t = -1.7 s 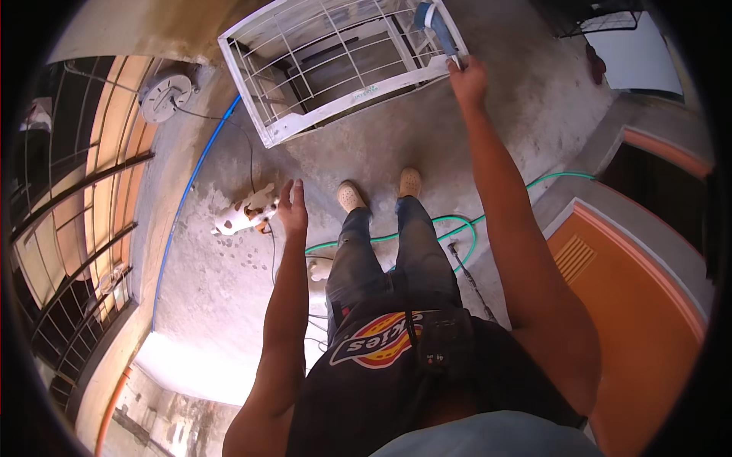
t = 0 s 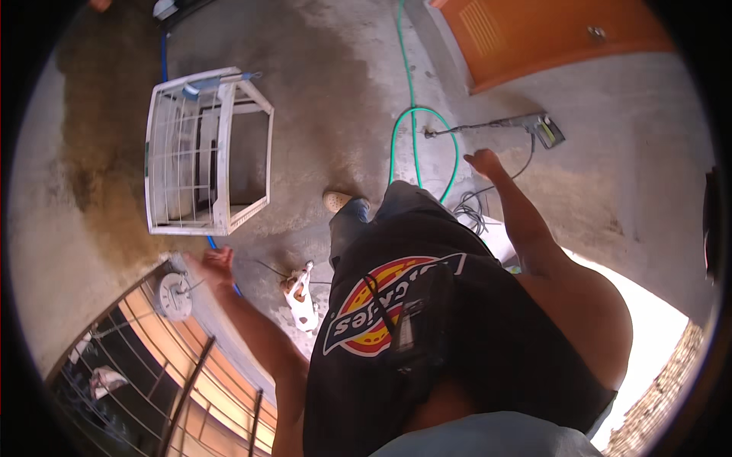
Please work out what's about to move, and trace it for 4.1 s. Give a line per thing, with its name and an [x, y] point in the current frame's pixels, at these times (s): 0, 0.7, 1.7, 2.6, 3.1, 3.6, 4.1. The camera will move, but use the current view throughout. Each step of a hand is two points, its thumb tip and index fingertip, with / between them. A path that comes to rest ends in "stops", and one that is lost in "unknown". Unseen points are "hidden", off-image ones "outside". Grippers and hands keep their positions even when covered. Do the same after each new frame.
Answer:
left hand: [185, 254]/[212, 253] [344, 305]/[340, 305] [290, 18]/[285, 25] outside outside outside unknown
right hand: [463, 160]/[471, 160] [485, 166]/[486, 167] [422, 58]/[424, 63] outside outside unknown

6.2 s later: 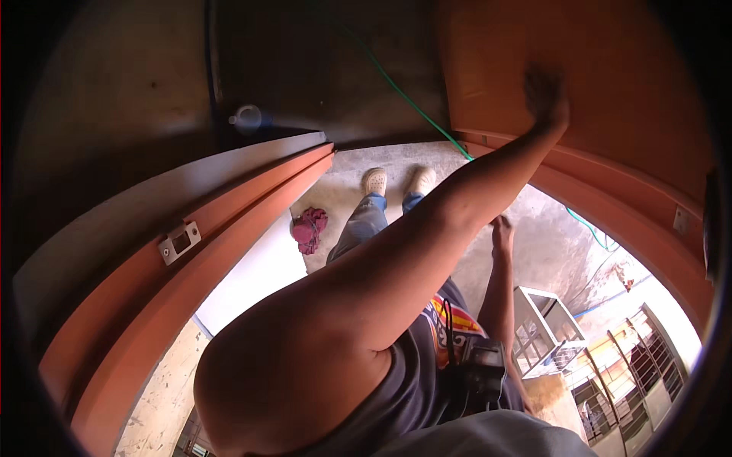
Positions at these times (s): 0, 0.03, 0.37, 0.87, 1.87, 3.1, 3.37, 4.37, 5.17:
orange door with metal knob: [560, 74] [561, 70] [578, 86] hidden hidden hidden hidden hidden hidden
pressure washer spray gun: [651, 264] [651, 264] [651, 264] [651, 264] [651, 264] [648, 193] [654, 198] [692, 264] [685, 271]
left hand: [562, 68]/[533, 54] [553, 71]/[525, 62] [556, 83]/[528, 86] unknown
right hand: [496, 205]/[491, 208] [491, 213]/[486, 217] [471, 265]/[470, 269] [478, 265]/[477, 265] [548, 308]/[553, 305] [634, 305]/[633, 306] [640, 273]/[638, 272] [678, 236]/[677, 233] [682, 249]/[680, 248]

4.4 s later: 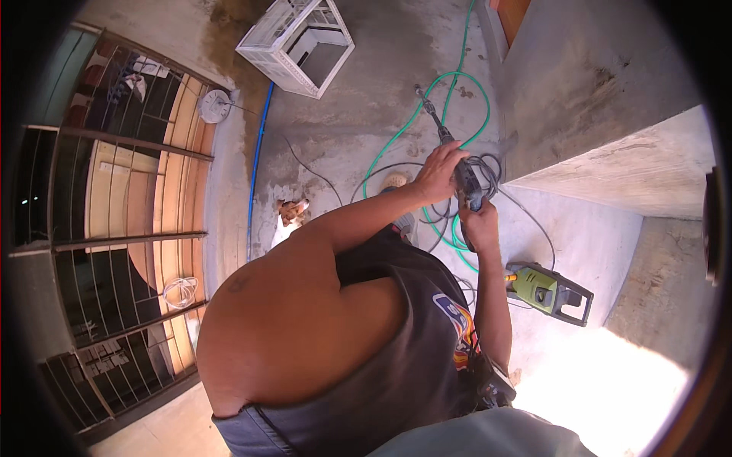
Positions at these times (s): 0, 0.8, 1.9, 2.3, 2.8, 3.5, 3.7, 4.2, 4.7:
pressure washer spray gun: [457, 160] [360, 246] [360, 238] [351, 230] [354, 222] [337, 206] [342, 201] [330, 196] [338, 204]
left hand: [456, 179]/[465, 160] [323, 331]/[322, 329] [333, 322]/[333, 319] [333, 321]/[335, 319] [335, 316]/[337, 314] [335, 318]/[339, 318] [337, 319]/[342, 318] [337, 322]/[339, 322] [332, 317]/[333, 317]
right hand: [465, 209]/[470, 207] [417, 262]/[419, 252] [405, 252]/[412, 243] [397, 242]/[405, 233] [399, 236]/[408, 226] [378, 223]/[386, 214] [382, 216]/[389, 207] [374, 216]/[380, 207] [371, 216]/[379, 210]

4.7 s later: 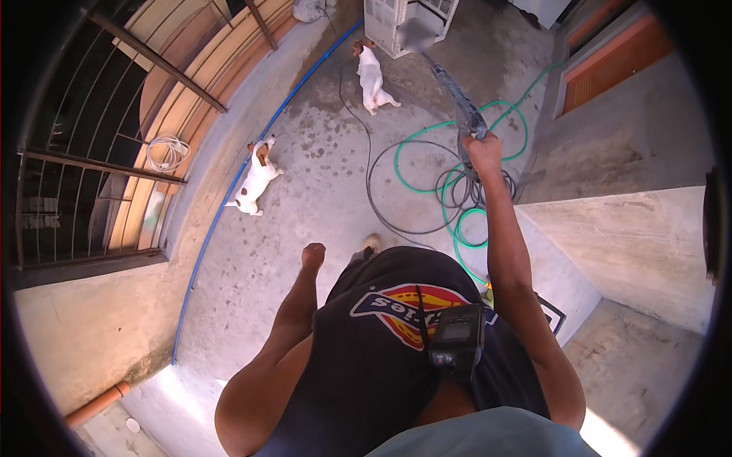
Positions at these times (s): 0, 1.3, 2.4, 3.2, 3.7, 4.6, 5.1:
pressure washer spray gun: [464, 107] [485, 97] [456, 114] [506, 128] [525, 129] [530, 125] [517, 126]
left hand: [321, 248]/[322, 249] [318, 259]/[319, 260] [316, 246]/[319, 246] [338, 254]/[341, 254] [345, 256]/[344, 253] [349, 252]/[351, 255] [344, 252]/[345, 256]
right hand: [469, 137]/[471, 139] [486, 134]/[489, 135] [464, 146]/[467, 146] [506, 164]/[505, 164] [523, 160]/[520, 159] [528, 164]/[526, 161] [518, 162]/[515, 159]

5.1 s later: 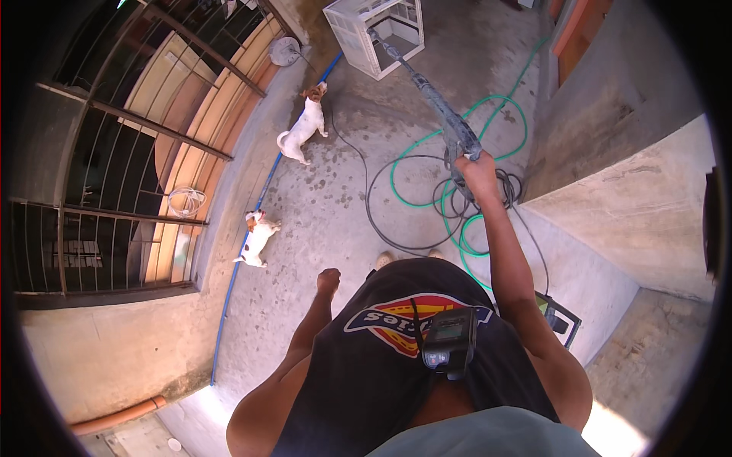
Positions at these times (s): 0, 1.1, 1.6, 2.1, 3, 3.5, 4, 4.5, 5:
pressure washer spray gun: [452, 120] [482, 112] stops
right hand: [461, 158]/[461, 156] [487, 150]/[488, 149] [487, 147]/[488, 146] [488, 145]/[489, 144] [486, 145]/[487, 143] stops

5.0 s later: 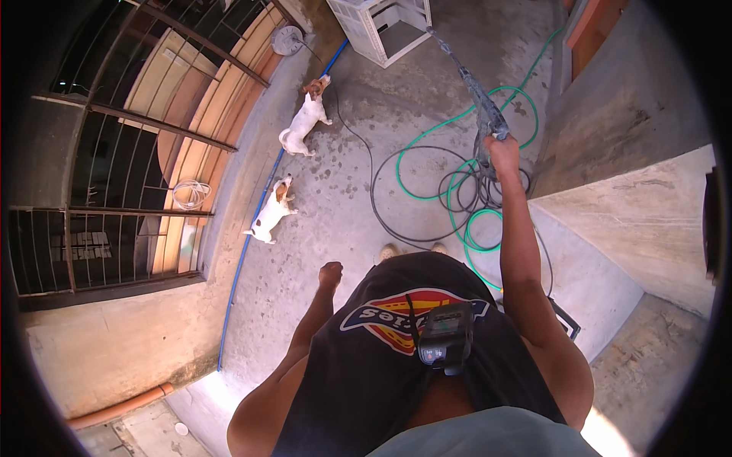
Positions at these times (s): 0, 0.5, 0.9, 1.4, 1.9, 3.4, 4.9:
pressure washer spray gun: [484, 103] [488, 113] [481, 117] [466, 137] [463, 148] [492, 140] [477, 130]
right hand: [489, 138]/[490, 136] [493, 148]/[494, 147] [487, 152]/[489, 149] [476, 171]/[477, 168] [473, 183]/[475, 181] [490, 183]/[493, 180] [480, 177]/[482, 176]

